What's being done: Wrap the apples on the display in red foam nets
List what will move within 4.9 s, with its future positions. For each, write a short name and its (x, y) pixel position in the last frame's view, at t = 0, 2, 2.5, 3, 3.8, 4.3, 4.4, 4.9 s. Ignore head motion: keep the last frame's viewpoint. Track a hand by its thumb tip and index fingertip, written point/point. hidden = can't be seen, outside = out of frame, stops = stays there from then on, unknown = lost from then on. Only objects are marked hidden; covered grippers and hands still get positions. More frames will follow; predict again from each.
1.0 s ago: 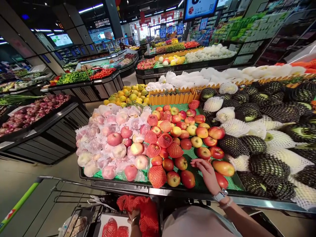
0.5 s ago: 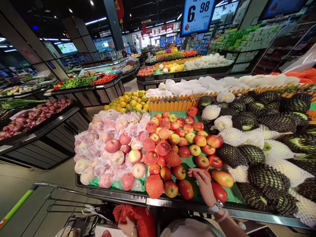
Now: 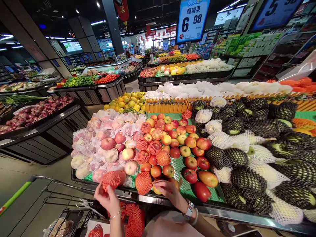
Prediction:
red foam net: (114, 179) (185, 184) (191, 181) (197, 172) (171, 177) (165, 177) (164, 176) (165, 179)
yellow-red apple: (166, 140) (166, 140) (167, 139) (171, 139) (164, 174) (167, 177) stops
left hand: (110, 185)/(102, 183) (176, 180)/(180, 183) (167, 143)/(168, 135) (176, 145)/(168, 132) (170, 180)/(168, 164) (160, 173)/(161, 164) (158, 172)/(158, 163) (159, 173)/(160, 165)

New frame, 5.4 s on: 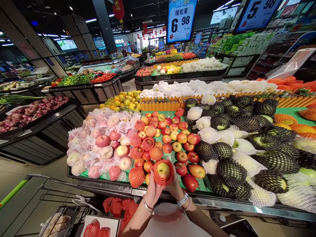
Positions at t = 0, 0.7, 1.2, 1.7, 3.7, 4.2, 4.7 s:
red foam net: (163, 174) (158, 175) (155, 176) (168, 178) (159, 168) (161, 171) (160, 171)
yellow-red apple: (163, 171) (158, 173) (154, 174) (167, 175) (160, 168) (162, 170) (160, 168)

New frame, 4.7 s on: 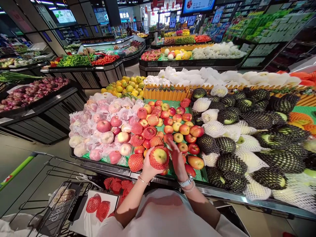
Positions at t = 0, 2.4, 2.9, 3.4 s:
red foam net: (159, 159) (155, 155) (164, 166) (151, 154)
yellow-red apple: (159, 157) (154, 154) (164, 162) (150, 151)
left hand: (165, 167)/(153, 148) (145, 146)/(156, 142) (159, 156)/(164, 153) (137, 147)/(146, 140)

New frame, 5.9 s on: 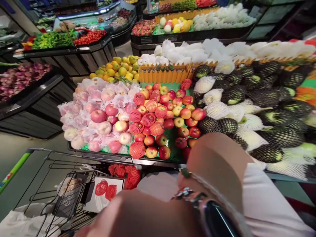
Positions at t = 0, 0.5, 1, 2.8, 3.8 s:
red foam net: hidden hidden (113, 178) (158, 154) hidden
orange-yellow apple: (197, 145) (197, 145) (197, 145) (197, 145) (215, 141)

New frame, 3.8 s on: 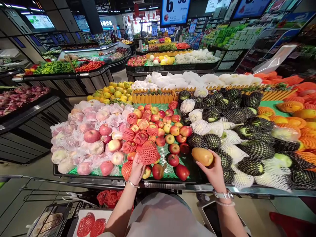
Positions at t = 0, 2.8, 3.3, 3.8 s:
red foam net: hidden (149, 159) (156, 162) (145, 163)
orange-yellow apple: (202, 157) (150, 156) (157, 159) (145, 160)
right hand: (197, 162)/(206, 151) (159, 162)/(160, 156) unknown

